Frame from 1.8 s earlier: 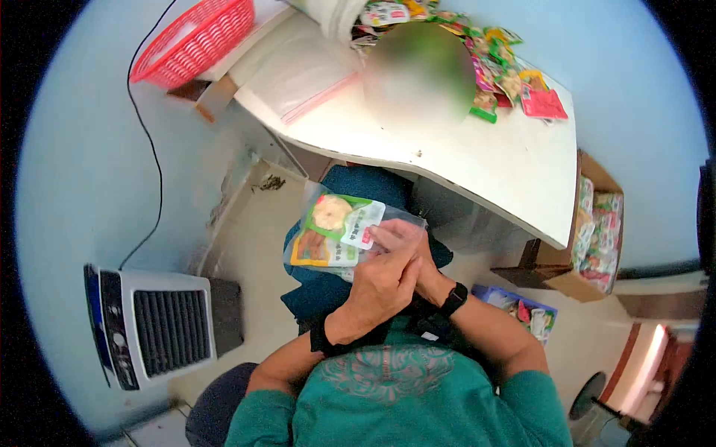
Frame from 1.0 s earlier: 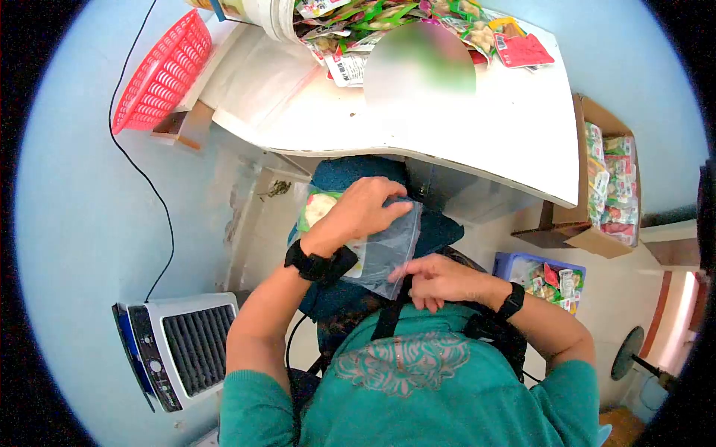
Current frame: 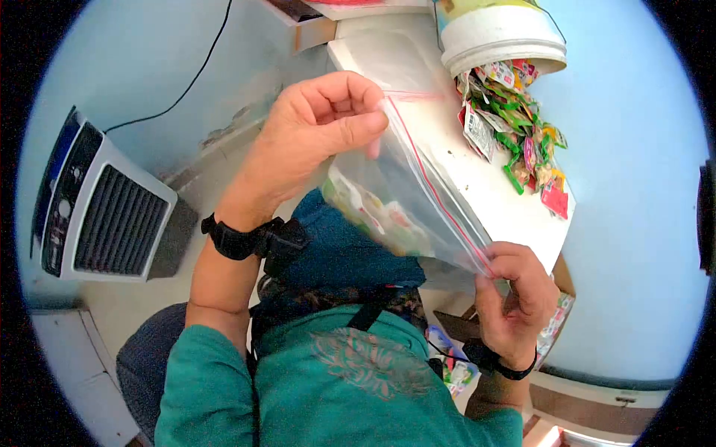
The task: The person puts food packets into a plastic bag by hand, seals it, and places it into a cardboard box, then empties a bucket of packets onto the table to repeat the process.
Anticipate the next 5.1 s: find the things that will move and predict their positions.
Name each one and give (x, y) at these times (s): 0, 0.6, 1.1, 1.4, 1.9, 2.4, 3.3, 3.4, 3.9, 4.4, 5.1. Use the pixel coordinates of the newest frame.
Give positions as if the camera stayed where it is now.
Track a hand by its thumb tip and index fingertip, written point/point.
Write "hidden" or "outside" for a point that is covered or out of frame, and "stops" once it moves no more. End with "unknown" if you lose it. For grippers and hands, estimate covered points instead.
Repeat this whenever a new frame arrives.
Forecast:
clear zip bag with green and yellow packets: (405, 199) (376, 203) (366, 209) (391, 243) (396, 243) (388, 230) (407, 231) (402, 236) (423, 245) (430, 252) (421, 243)
left hand: (382, 119)/(384, 115) (343, 143)/(344, 137) (352, 163)/(355, 134) (396, 222)/(390, 201) (401, 215)/(388, 203) (375, 200)/(369, 185) (384, 210)/(388, 162) (405, 226)/(412, 178) (405, 219)/(403, 203) (407, 226)/(404, 211) (397, 229)/(389, 178)
right hand: (480, 276)/(487, 271) (463, 233)/(475, 208) (457, 246)/(467, 228) (451, 252)/(459, 240) (442, 252)/(444, 240) (464, 247)/(462, 238) (464, 248)/(464, 243) (461, 251)/(461, 246) (466, 261)/(465, 254) stops

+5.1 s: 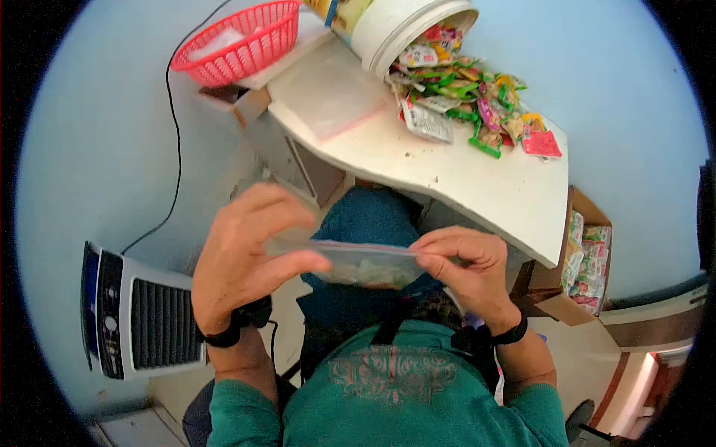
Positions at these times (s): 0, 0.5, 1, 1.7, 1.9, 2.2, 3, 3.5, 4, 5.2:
clear zip bag with green and yellow packets: (360, 264) (374, 259) (368, 262) (358, 278) (348, 277) (357, 259) (420, 265) (505, 273) (613, 272) (580, 292)
left hand: (326, 263)/(304, 226) (356, 248)/(343, 240) (357, 238)/(345, 232) (366, 251)/(362, 252) (366, 255)/(362, 256) (345, 222)/(360, 237) (398, 268)/(405, 254) (489, 259)/(487, 244) (527, 213)/(524, 211) (526, 208)/(519, 208)
right hand: (420, 263)/(420, 255) (403, 280)/(396, 215) (385, 311)/(361, 284) (392, 310)/(390, 251) (381, 312)/(366, 279) (396, 263)/(393, 258) (442, 275)/(433, 256) (509, 278)/(496, 269) (621, 279)/(618, 274) (587, 300)/(591, 300)

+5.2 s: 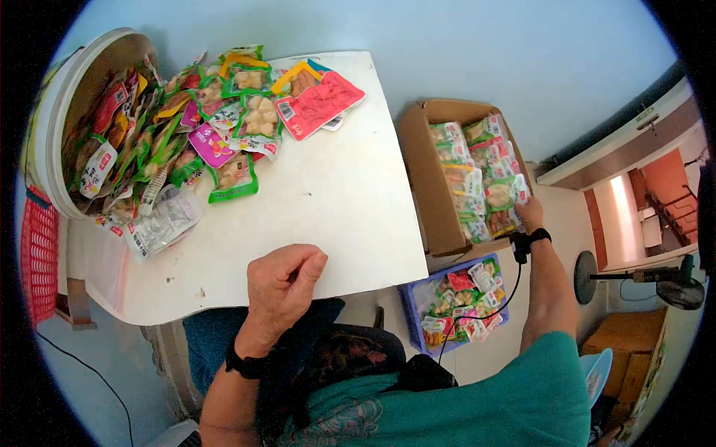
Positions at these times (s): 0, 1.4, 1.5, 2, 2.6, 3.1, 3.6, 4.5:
clear zip bag with red seal: (98, 263) (98, 263) (98, 263) (98, 263) (98, 240) (83, 289) (118, 408) (199, 367)
left hand: (321, 254)/(316, 256) (180, 285)/(176, 277) (132, 288)/(127, 283) (122, 271)/(121, 272) (104, 266)/(103, 269) (63, 333)/(56, 327) outside (251, 390)/(242, 387)
right hand: (517, 206)/(522, 203) (319, 247)/(310, 203) (318, 246)/(312, 203) unknown

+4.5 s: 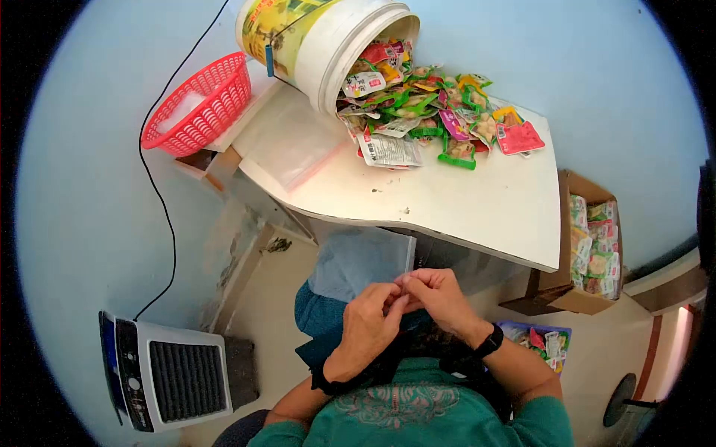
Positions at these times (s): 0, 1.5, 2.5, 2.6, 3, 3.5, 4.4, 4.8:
clear zip bag with red seal: (360, 264) (352, 280) (283, 275) (250, 273) (142, 187) (394, 176) (394, 166) (395, 165)
white and magenta snack packet: (390, 151) hidden (387, 147) (400, 151) (477, 198) (500, 211) (527, 165) (529, 170)
red snack packet: hidden hidden hidden hidden (450, 196) (463, 203) stops
left hand: (404, 298)/(398, 293) (383, 299)/(384, 289) (310, 283)/(306, 279) (279, 282)/(273, 276) (270, 199)/(258, 186) (420, 182)/(418, 176) (412, 181)/(410, 176) (413, 188)/(413, 180)
right hand: (404, 278)/(395, 286) (407, 274)/(411, 262) (394, 160)/(390, 147) (408, 163)/(403, 150) (480, 205)/(478, 193) (511, 229)/(506, 194) (524, 173)/(528, 176) (540, 168)/(539, 166)

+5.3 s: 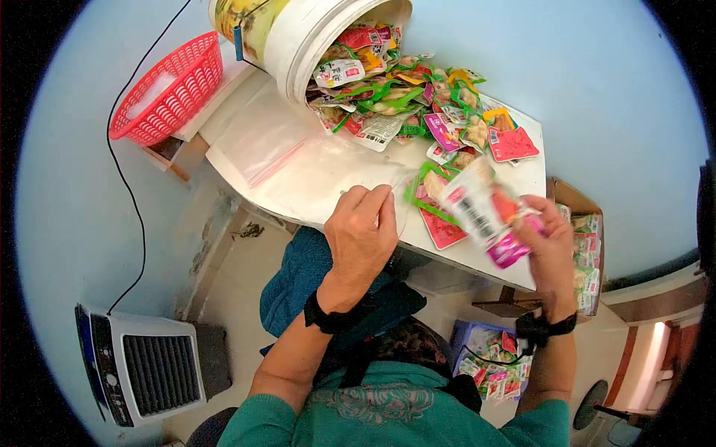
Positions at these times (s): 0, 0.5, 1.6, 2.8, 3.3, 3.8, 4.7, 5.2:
clear zip bag with red seal: (349, 184) (333, 195) (332, 188) (332, 200) (327, 200) (330, 200) (339, 199) (342, 200)
white and magenta snack packet: (490, 212) (382, 218) (304, 203) (305, 210) (303, 210) (298, 209) (307, 206) (308, 205)
large green-bordered snack packet: (436, 191) (436, 191) (436, 191) (477, 210) (420, 242) (366, 190) (344, 181) (345, 182)
red snack packet: (442, 227) (442, 227) (442, 227) (442, 227) (442, 227) (442, 227) (431, 206) (463, 233)
left hand: (387, 199)/(386, 191) (393, 206)/(390, 198) (377, 205)/(374, 193) (365, 233)/(364, 229) (365, 235)/(364, 225) stops
right hand: (514, 222)/(517, 199) (408, 229)/(400, 199) (388, 227)/(389, 209) (500, 241)/(497, 218) (442, 253)/(430, 239) (382, 203)/(374, 186) (419, 238)/(432, 197) (471, 251)/(475, 230)

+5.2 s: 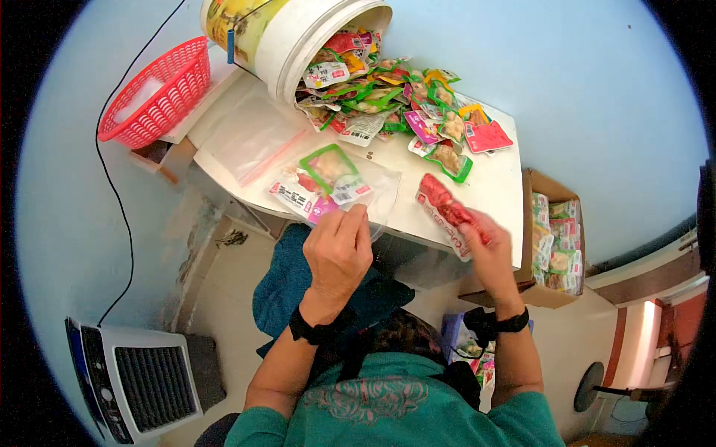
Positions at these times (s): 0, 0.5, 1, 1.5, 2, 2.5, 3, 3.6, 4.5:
large green-bordered snack packet: (336, 174) (330, 175) (317, 164) (317, 174) (316, 175) (319, 177) (322, 176) stops
red snack packet: (447, 215) (421, 236) (346, 191) (333, 165) (331, 162) (325, 165) (329, 164) (329, 168) (339, 167)
small green and white snack packet: (445, 158) (445, 158) (445, 158) (445, 158) (445, 158) (435, 154) (438, 172) (442, 205) (457, 230)
left hand: (361, 217)/(361, 207) (365, 218)/(366, 209) (360, 217)/(359, 207) (363, 218)/(362, 206) (365, 217)/(364, 206) (363, 222)/(362, 210) (364, 221)/(363, 210) (366, 232)/(362, 217) (362, 229)/(361, 224)
right hand: (457, 231)/(459, 212) (453, 234)/(440, 225) (385, 207)/(370, 185) (364, 167)/(353, 157) (366, 169)/(360, 159) (445, 179)/(444, 164) (447, 200)/(453, 177) (447, 255)/(447, 203) (462, 261)/(466, 215)

